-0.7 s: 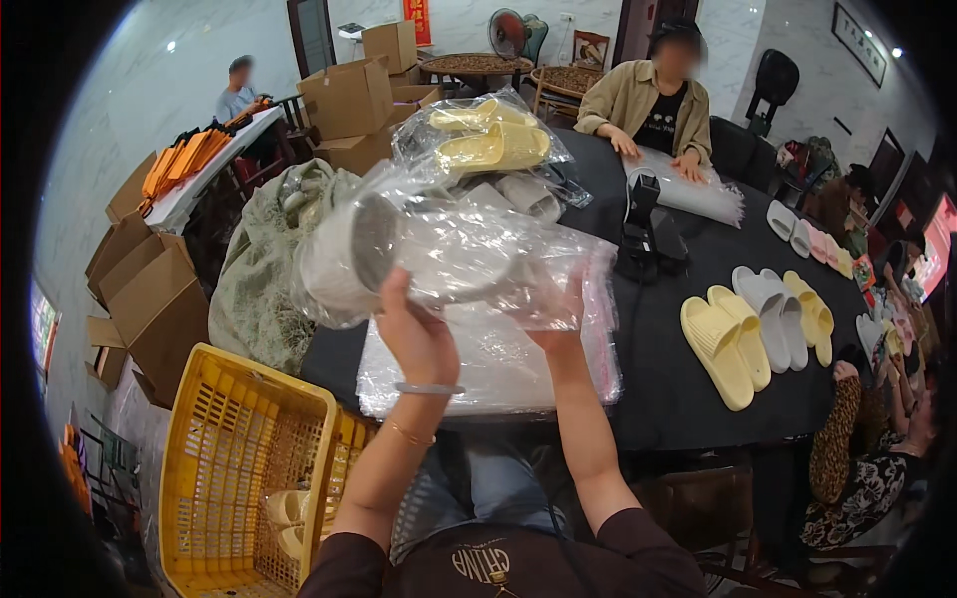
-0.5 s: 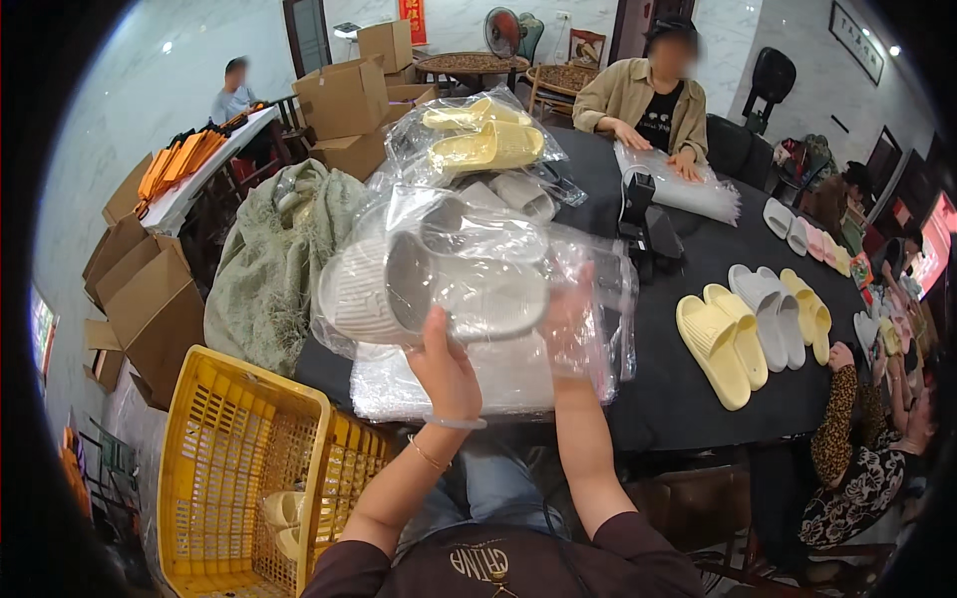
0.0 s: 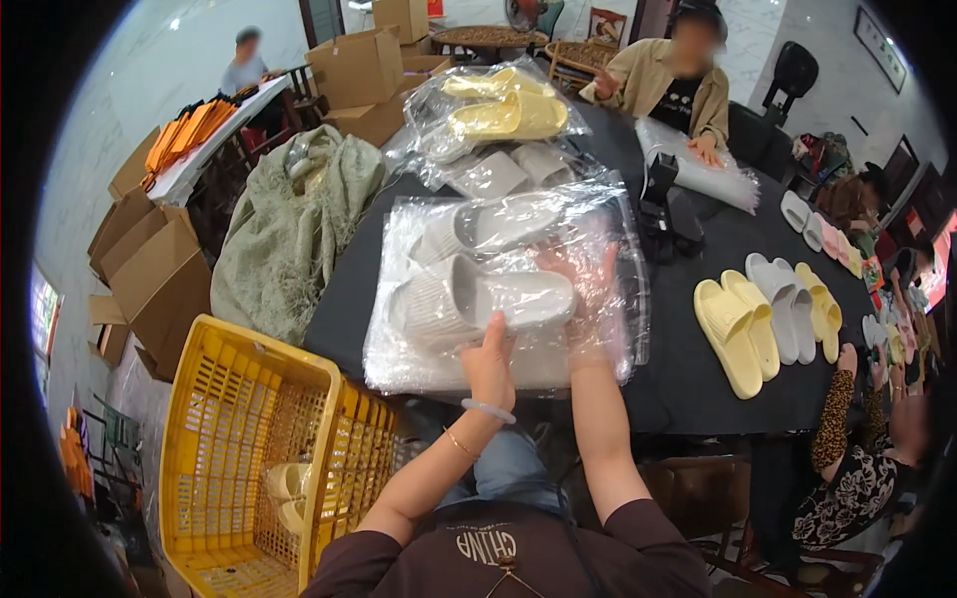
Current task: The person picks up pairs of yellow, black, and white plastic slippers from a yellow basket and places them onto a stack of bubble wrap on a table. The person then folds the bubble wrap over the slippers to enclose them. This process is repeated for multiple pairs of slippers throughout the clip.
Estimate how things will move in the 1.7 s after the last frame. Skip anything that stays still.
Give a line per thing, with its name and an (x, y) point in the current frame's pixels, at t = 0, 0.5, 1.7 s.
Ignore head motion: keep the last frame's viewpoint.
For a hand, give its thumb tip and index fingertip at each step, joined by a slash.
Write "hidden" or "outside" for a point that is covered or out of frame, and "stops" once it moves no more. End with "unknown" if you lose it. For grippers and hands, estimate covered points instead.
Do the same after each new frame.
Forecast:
left hand: (500, 316)/(496, 314) (469, 379)/(474, 367) (410, 362)/(398, 336)
right hand: (615, 242)/(565, 216) (609, 243)/(597, 223) (481, 269)/(477, 257)

